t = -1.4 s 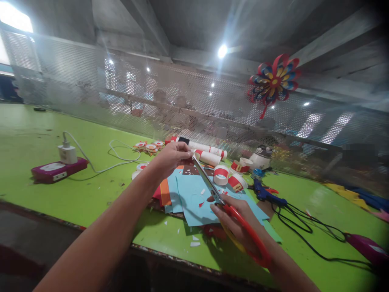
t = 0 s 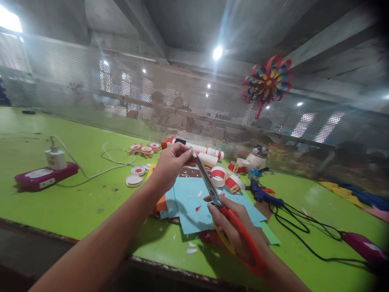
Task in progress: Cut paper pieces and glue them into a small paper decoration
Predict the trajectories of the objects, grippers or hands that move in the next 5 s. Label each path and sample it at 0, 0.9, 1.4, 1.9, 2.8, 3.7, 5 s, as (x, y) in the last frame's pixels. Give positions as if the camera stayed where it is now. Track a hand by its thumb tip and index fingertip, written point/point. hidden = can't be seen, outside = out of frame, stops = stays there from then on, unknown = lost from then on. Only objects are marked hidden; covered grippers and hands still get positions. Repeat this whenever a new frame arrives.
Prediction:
right hand: (211, 206)/(206, 204) (212, 207)/(206, 205) (213, 211)/(206, 204) (213, 212)/(206, 203) (213, 210)/(208, 205) (214, 212)/(208, 207) (216, 213)/(209, 209)

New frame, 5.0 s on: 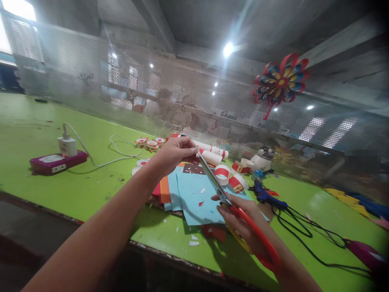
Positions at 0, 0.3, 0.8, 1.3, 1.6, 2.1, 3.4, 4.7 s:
red-handled scissors: (229, 205) (229, 205) (228, 205) (226, 207) (226, 203) (225, 203) (246, 185) (246, 189)
small red-and-white paper piece: (198, 152) (198, 152) (197, 152) (194, 148) (196, 146) (200, 148) (230, 188) (230, 189)
left hand: (199, 151)/(196, 152) (199, 150)/(196, 151) (198, 152)/(196, 152) (196, 146)/(193, 148) (197, 144)/(194, 146) (201, 145)/(198, 149) (232, 187)/(228, 191) (230, 187)/(228, 193)
right hand: (220, 209)/(213, 204) (222, 209)/(213, 204) (224, 210)/(214, 201) (225, 215)/(213, 208) (224, 211)/(213, 199) (217, 205)/(212, 200) (235, 193)/(232, 180) (232, 199)/(231, 178)

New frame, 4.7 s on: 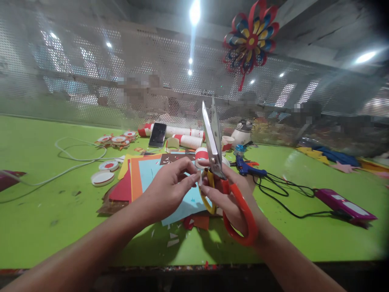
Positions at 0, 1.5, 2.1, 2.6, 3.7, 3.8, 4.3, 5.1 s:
red-handled scissors: (218, 174) (199, 186) (197, 191) (198, 190) (200, 190) (199, 190) (194, 193) (194, 194)
small red-and-white paper piece: (201, 178) (171, 145) (174, 149) (173, 149) (174, 149) (173, 148) (152, 135) (152, 139)
left hand: (200, 176)/(199, 182) (171, 142)/(171, 146) (174, 145)/(173, 150) (173, 146)/(172, 150) (173, 145)/(173, 151) (172, 145)/(172, 151) (153, 131)/(152, 136) (155, 135)/(150, 141)
right hand: (204, 188)/(200, 165) (191, 201)/(187, 181) (189, 201)/(184, 184) (189, 197)/(185, 187) (191, 190)/(186, 189) (191, 190)/(186, 190) (190, 197)/(183, 195) (191, 200)/(183, 199)

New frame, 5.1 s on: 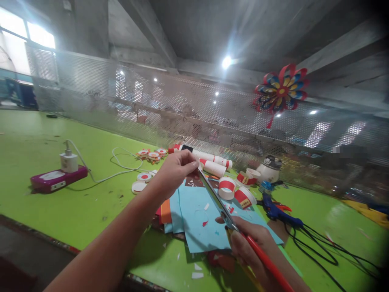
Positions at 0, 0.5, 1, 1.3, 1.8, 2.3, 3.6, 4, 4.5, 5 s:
red-handled scissors: (231, 225) (232, 226) (233, 227) (233, 231) (228, 223) (231, 216) (243, 216) (252, 217) (255, 212) (257, 215)
small red-and-white paper piece: (199, 166) (200, 167) (199, 168) (197, 166) (192, 160) (203, 173) (206, 188) (211, 201) (210, 205) hidden
left hand: (202, 163)/(198, 167) (203, 164)/(196, 167) (203, 165)/(197, 168) (200, 163)/(195, 165) (196, 157)/(192, 160) (205, 170)/(200, 173) (208, 192)/(206, 190) (214, 199)/(209, 202) (209, 208)/(207, 207) (208, 209)/(208, 208)
right hand: (231, 231)/(217, 228) (230, 233)/(217, 231) (226, 231)/(217, 229) (225, 234)/(218, 239) (222, 227)/(219, 233) (230, 225)/(222, 220) (240, 221)/(239, 210) (251, 217)/(246, 207) (255, 218)/(249, 208) (256, 219)/(250, 209)

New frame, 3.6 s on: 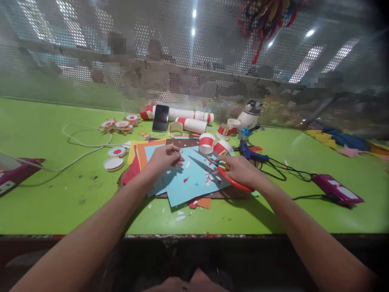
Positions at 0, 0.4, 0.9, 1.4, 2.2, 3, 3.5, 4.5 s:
red-handled scissors: (219, 167) (226, 166) (228, 163) (230, 164) (237, 159) (244, 156) (241, 157) (237, 159)
small red-and-white paper piece: (181, 152) (189, 162) (190, 164) hidden hidden hidden hidden hidden
left hand: (184, 155)/(182, 153) (191, 159)/(188, 163) (189, 167)/(187, 167) (189, 168)/(188, 167) (202, 154)/(201, 157) (207, 169)/(208, 167) (204, 165)/(205, 165) (208, 168)/(208, 166)
right hand: (215, 173)/(215, 162) (225, 167)/(221, 159) (228, 168)/(224, 160) (228, 168)/(224, 161) (235, 163)/(231, 155) (238, 160)/(237, 153) (237, 162)/(235, 154) (233, 164)/(231, 156)

